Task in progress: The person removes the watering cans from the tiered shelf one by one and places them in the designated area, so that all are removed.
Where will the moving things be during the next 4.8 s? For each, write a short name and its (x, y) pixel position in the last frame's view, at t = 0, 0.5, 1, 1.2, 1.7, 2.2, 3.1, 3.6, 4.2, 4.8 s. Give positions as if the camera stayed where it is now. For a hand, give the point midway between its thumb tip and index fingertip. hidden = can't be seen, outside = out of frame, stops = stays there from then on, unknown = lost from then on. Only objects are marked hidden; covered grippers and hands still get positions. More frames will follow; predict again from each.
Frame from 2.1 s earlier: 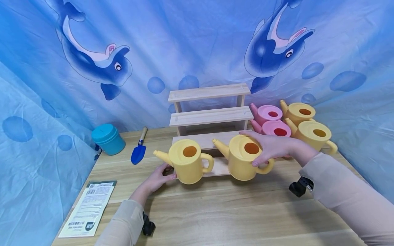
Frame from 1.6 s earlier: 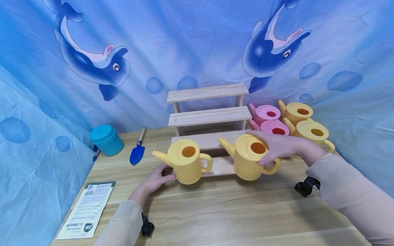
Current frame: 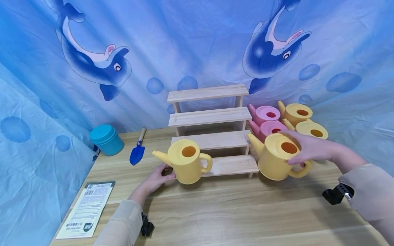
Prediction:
right hand: (281, 146) (286, 149) (284, 154) (285, 154) (287, 153) (283, 147) (246, 143) (230, 147) (203, 148) (186, 150)

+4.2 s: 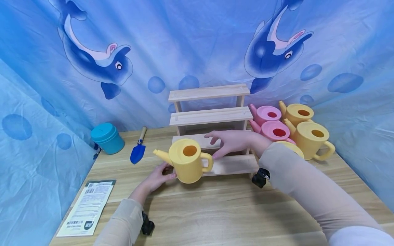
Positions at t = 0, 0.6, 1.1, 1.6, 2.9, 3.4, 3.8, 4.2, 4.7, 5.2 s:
yellow watering can: (187, 161) (187, 160) (191, 160) (202, 159) (234, 157) (245, 148) (258, 138) (277, 132) (302, 132) (325, 134)
right hand: (205, 148) (187, 149) (187, 150) (199, 150) (232, 147) (244, 137) (258, 125) (279, 118) (306, 115) (335, 116)

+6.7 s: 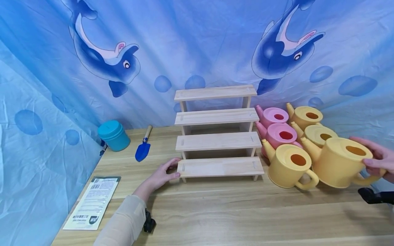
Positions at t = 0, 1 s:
right hand: (354, 149) (345, 155)

